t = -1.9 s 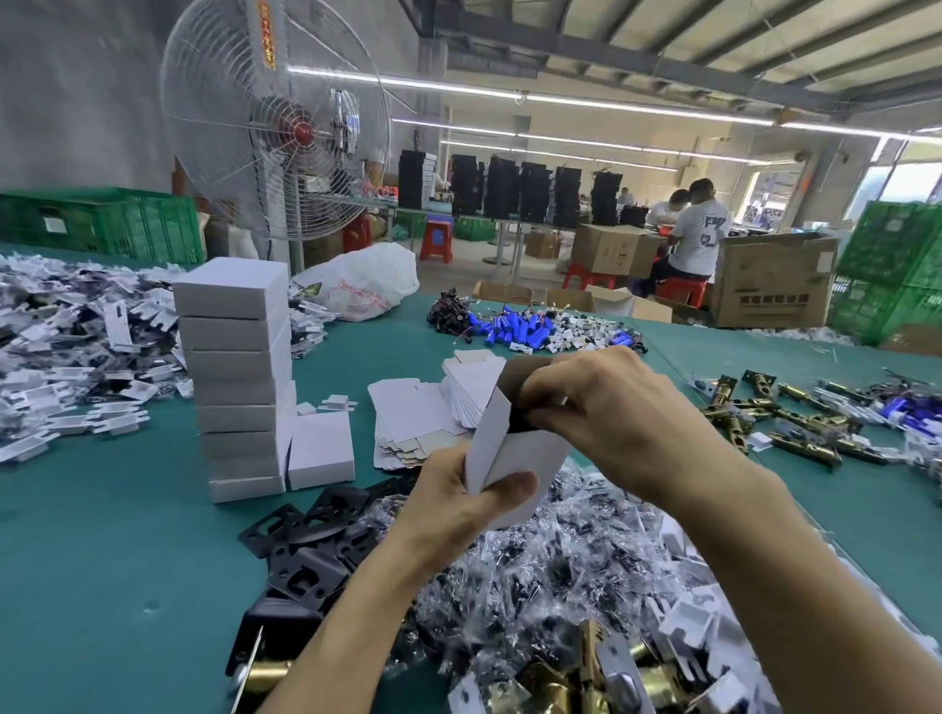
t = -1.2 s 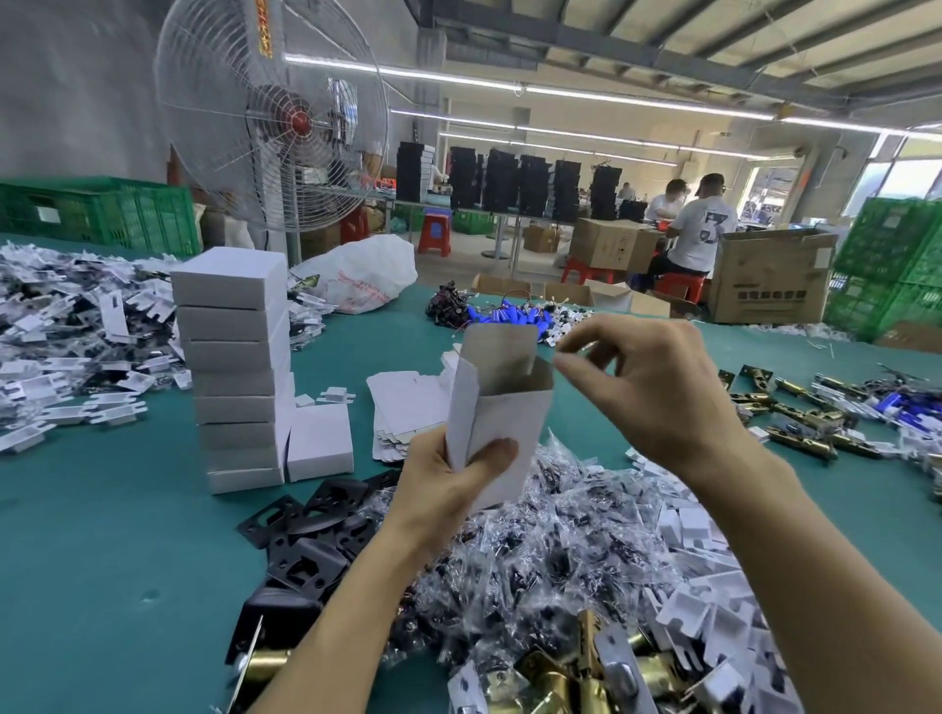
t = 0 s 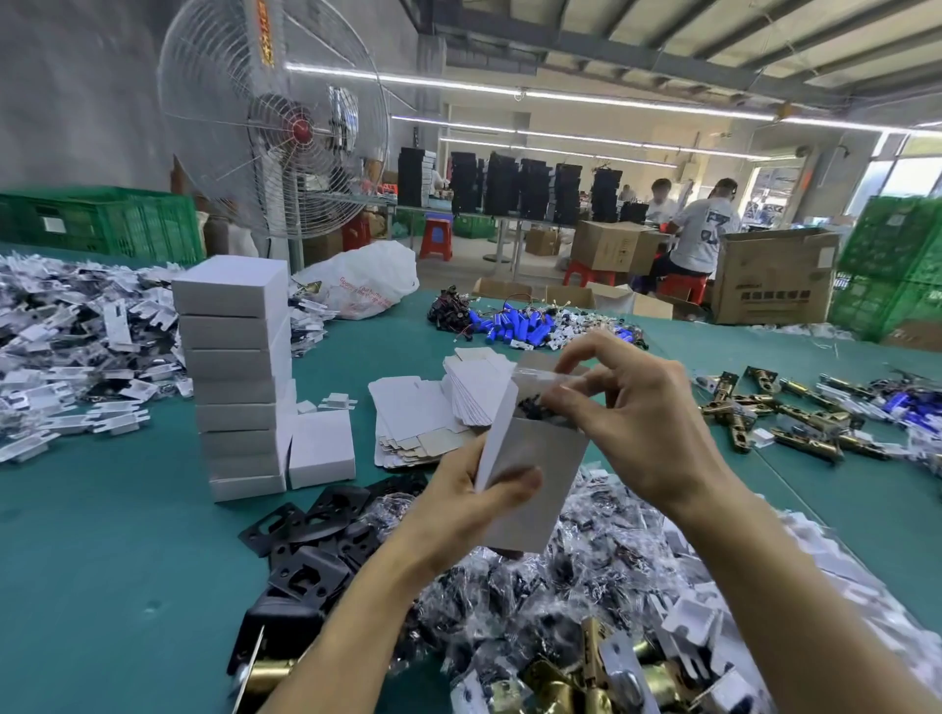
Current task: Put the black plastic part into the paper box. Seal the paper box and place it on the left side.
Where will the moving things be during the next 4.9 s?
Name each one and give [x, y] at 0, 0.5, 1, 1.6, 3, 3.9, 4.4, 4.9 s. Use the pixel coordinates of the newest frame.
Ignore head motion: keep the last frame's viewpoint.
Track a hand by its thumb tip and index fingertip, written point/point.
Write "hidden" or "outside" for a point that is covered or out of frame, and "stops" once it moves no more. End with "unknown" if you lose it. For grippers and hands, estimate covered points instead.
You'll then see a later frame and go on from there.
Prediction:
white paper box: [530, 471] [530, 470] [534, 477] [542, 502] [555, 538] [551, 540] [547, 542] [538, 448]
left hand: [538, 479]/[541, 449] [539, 482]/[542, 454] [545, 492]/[554, 455] [550, 488]/[560, 453] [552, 497]/[529, 470] [552, 505]/[541, 478] [551, 494]/[556, 474] [488, 417]/[496, 434]
right hand: [540, 392]/[558, 375] [536, 402]/[562, 443] [558, 424]/[521, 447] [579, 476]/[561, 439] [582, 497]/[574, 477] [585, 509]/[574, 483] [567, 517]/[561, 492] [577, 454]/[588, 401]

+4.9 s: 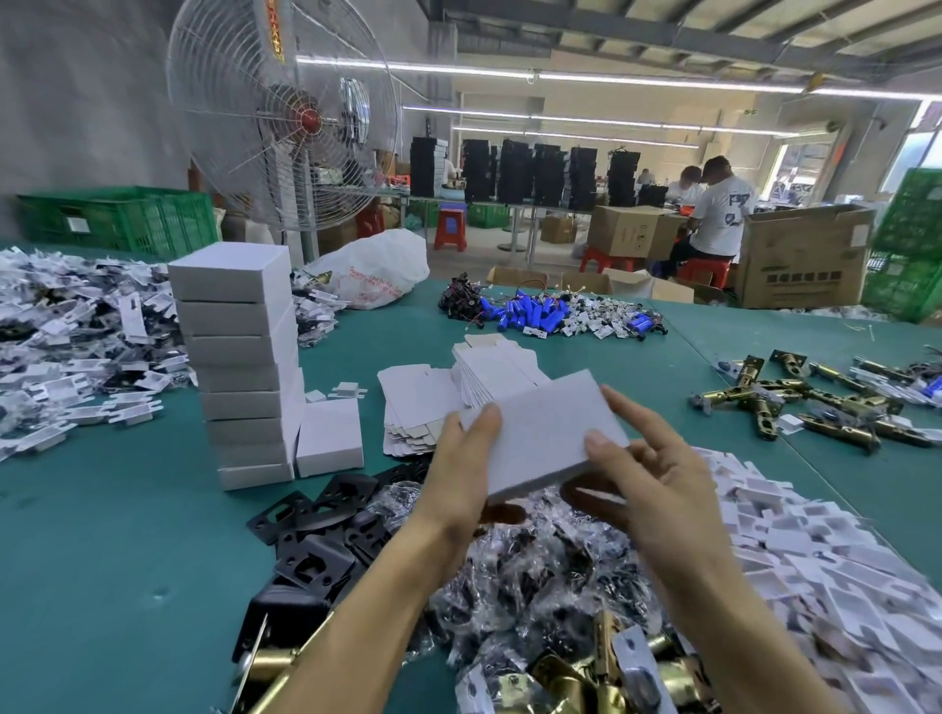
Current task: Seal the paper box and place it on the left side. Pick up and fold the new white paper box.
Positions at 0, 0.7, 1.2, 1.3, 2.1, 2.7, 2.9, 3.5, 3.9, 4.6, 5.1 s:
white paper box: [548, 434] [483, 413] [347, 417] [345, 418] [327, 419] stops
white paper box: [419, 395] [419, 395] [419, 395] [419, 395] [419, 395] [419, 395] [419, 395] [419, 395] [422, 391] [457, 464] [514, 449]
left hand: [495, 402]/[503, 420] [451, 422]/[432, 427] [350, 418]/[308, 437] [357, 418]/[320, 451] [371, 429]/[380, 431] [343, 437]/[337, 439] [348, 440]/[350, 432] [467, 439]/[447, 424] [428, 420]/[438, 422] [600, 493]/[581, 489] [521, 387]/[443, 391]
right hand: [588, 439]/[600, 384] [572, 459]/[587, 412] [543, 491]/[533, 456] [542, 492]/[532, 457] [553, 488]/[541, 453] [550, 501]/[533, 469] [551, 499]/[535, 468] [551, 505]/[538, 478] [556, 510]/[544, 488] [572, 477]/[556, 494] [558, 479]/[551, 459]

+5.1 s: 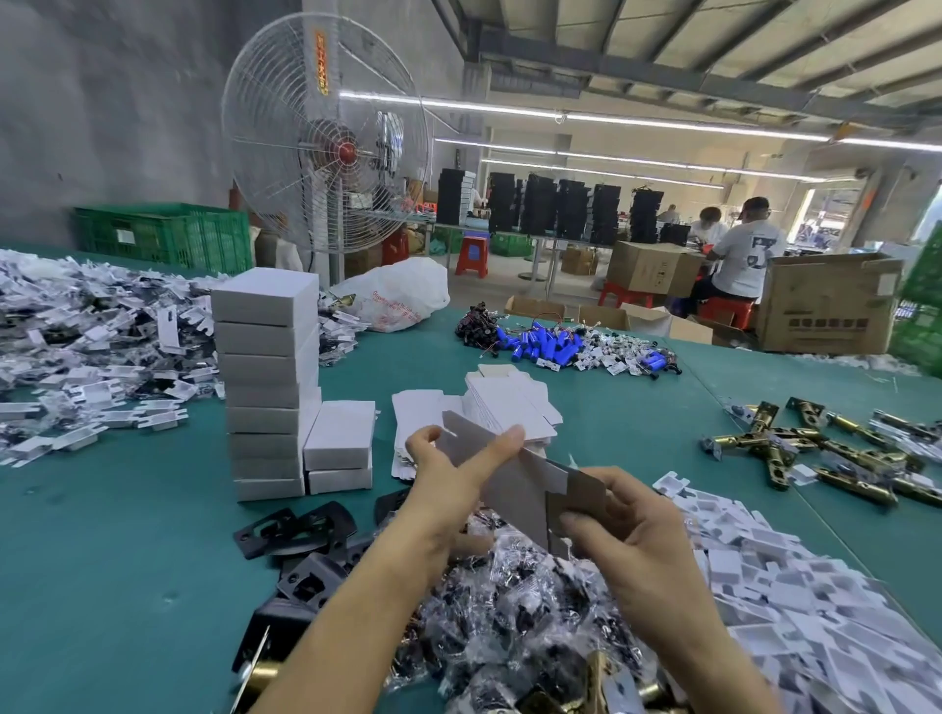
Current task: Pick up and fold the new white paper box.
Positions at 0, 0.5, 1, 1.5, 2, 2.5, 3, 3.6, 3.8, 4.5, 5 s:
white paper box: [515, 483] [509, 484] [510, 476] [503, 472] [483, 490] [528, 513] [527, 527] [518, 535] [520, 546] [525, 559] [529, 562]
left hand: [526, 422]/[452, 420] [504, 425]/[455, 424] [528, 431]/[442, 410] [508, 427]/[448, 412] [483, 443]/[478, 432] [538, 443]/[535, 418] [571, 456]/[503, 378] [536, 424]/[530, 427] [537, 426]/[518, 469] [555, 458]/[524, 474] [560, 468]/[530, 464]
right hand: [558, 515]/[550, 494] [553, 512]/[515, 458] [527, 528]/[519, 534] [534, 538]/[517, 453] [495, 600]/[473, 486] [542, 485]/[533, 447] [533, 503]/[519, 448] [551, 484]/[547, 426] [548, 489]/[544, 466] [567, 509]/[562, 491] [585, 509]/[585, 435]

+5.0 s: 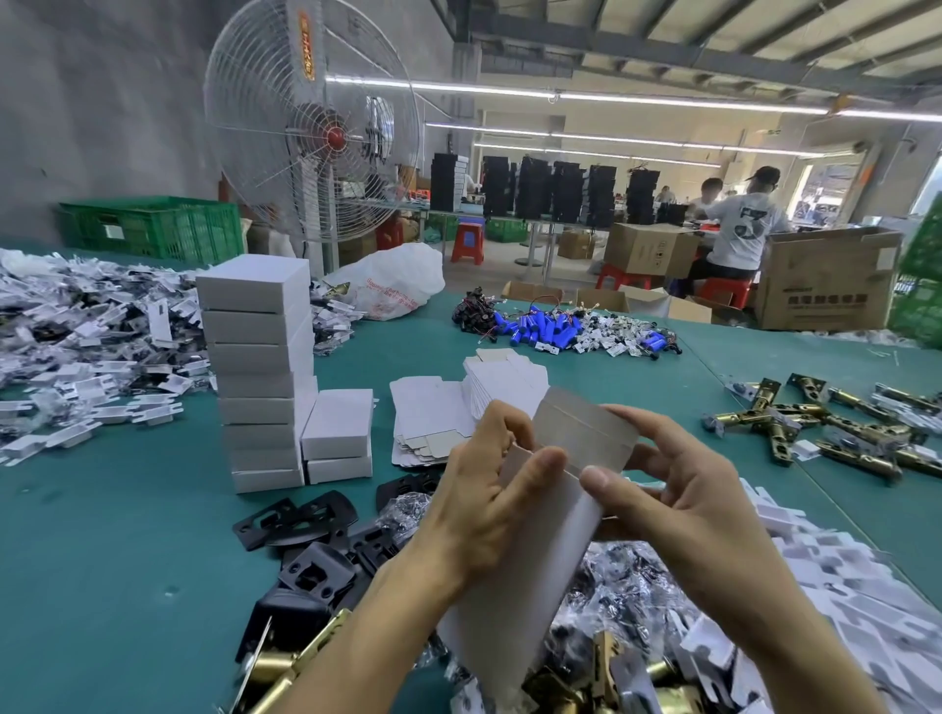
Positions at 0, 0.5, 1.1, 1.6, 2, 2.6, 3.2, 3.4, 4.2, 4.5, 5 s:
white paper box: [533, 545] [547, 531] [545, 482] [559, 481] [567, 479] [560, 459] [553, 455] [549, 455] [509, 429] [411, 382] [384, 354]
left hand: [563, 448]/[531, 446] [635, 559]/[552, 423] [614, 510]/[550, 424] [600, 509]/[564, 413] [606, 515]/[559, 402] [615, 499]/[545, 389] [615, 490]/[538, 364] [608, 475]/[567, 394] [489, 361]/[566, 426] [462, 343]/[411, 353] [444, 329]/[364, 327]
right hand: [589, 488]/[587, 414] [604, 455]/[612, 420] [573, 453]/[564, 446] [580, 462]/[583, 434] [604, 448]/[611, 437] [599, 465]/[579, 424] [585, 501]/[565, 432] [569, 484]/[560, 412] [546, 504]/[540, 436] [495, 542]/[485, 486] [349, 644]/[344, 592]

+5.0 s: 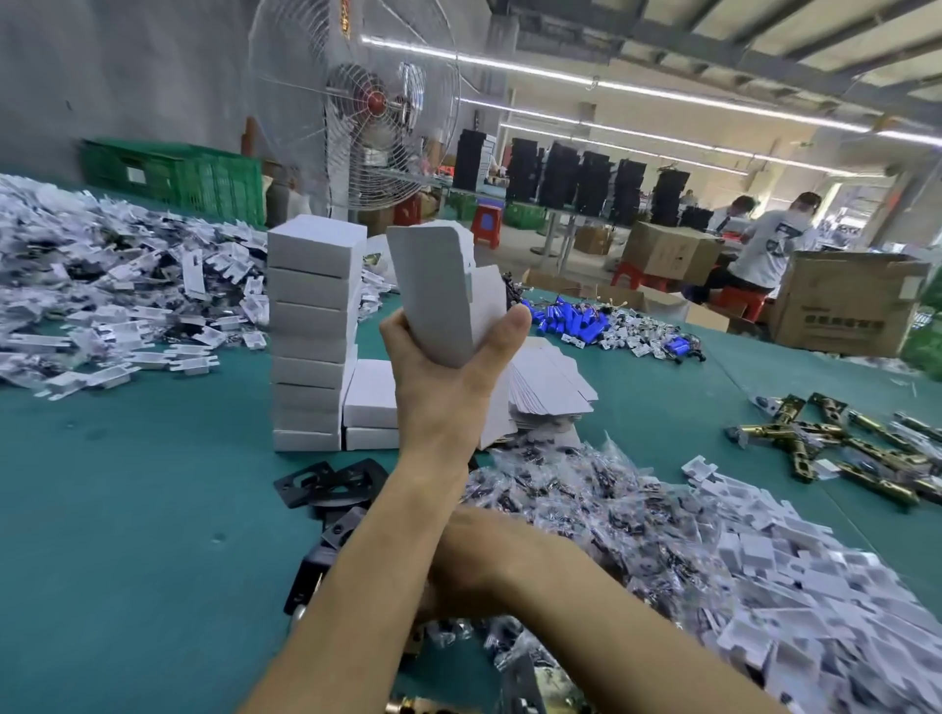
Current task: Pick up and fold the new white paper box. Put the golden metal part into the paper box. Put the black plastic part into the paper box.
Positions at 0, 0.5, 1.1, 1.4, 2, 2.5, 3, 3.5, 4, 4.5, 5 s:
white paper box: [464, 331] [486, 330] [560, 471] [572, 495] [581, 519] [585, 516] [583, 472] [543, 405] [542, 398] [547, 403] [575, 419]
golden metal door latch: hidden hidden [708, 423] [710, 430] [659, 470] [654, 477] hidden hidden hidden hidden hidden
left hand: [533, 313]/[442, 302] [553, 320]/[472, 277] [609, 456]/[589, 443] [601, 452]/[606, 523] [604, 572]/[629, 510] [601, 572]/[641, 513] [598, 517]/[627, 462] [566, 416]/[561, 396] [556, 389]/[556, 406] [578, 416]/[573, 383] [597, 437]/[597, 416]
right hand: [396, 607]/[388, 558] [440, 506]/[443, 511] [771, 416]/[780, 381] [818, 430]/[765, 384] [655, 479]/[635, 437] [667, 490]/[642, 456] [726, 420]/[718, 416] [711, 545]/[677, 511] [744, 524]/[723, 488] [743, 526]/[721, 500] [740, 448]/[727, 429]

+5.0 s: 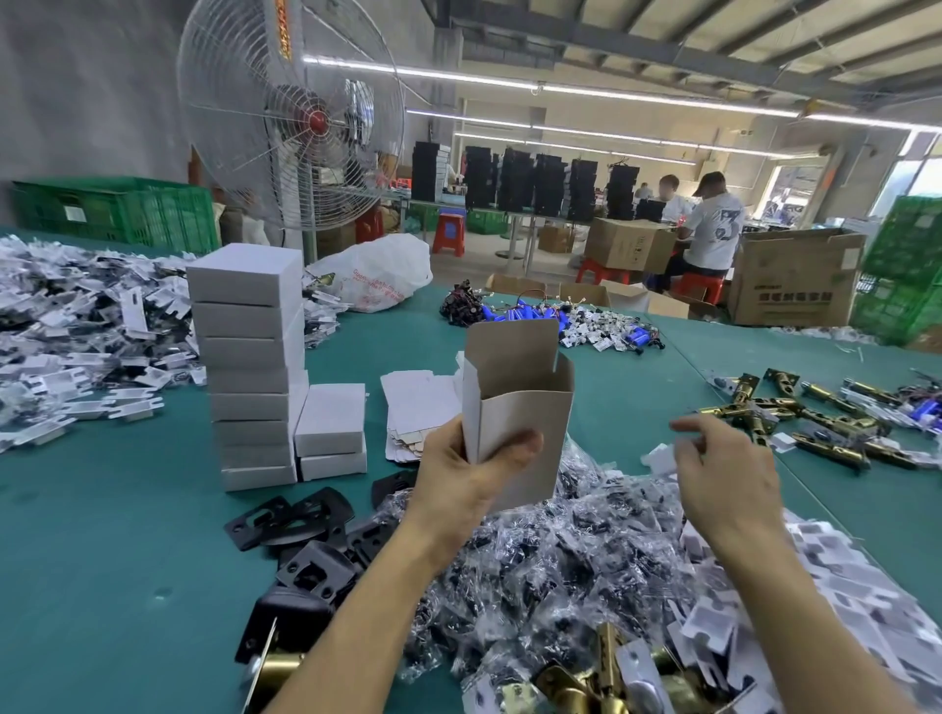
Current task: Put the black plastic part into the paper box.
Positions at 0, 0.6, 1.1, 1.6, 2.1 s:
white paper box: [518, 427] [539, 462] [543, 474] [526, 412] [519, 403]
small white plastic part: [662, 459] [586, 395] [598, 412] [563, 373] [548, 362]
left hand: [540, 443]/[539, 421] [559, 471]/[553, 462] [569, 486]/[562, 472] [552, 458]/[533, 419] [527, 445]/[514, 447]
right hand: [690, 434]/[677, 416] [603, 379]/[592, 373] [580, 415]/[581, 414] [576, 365]/[586, 354] [567, 351]/[563, 360]

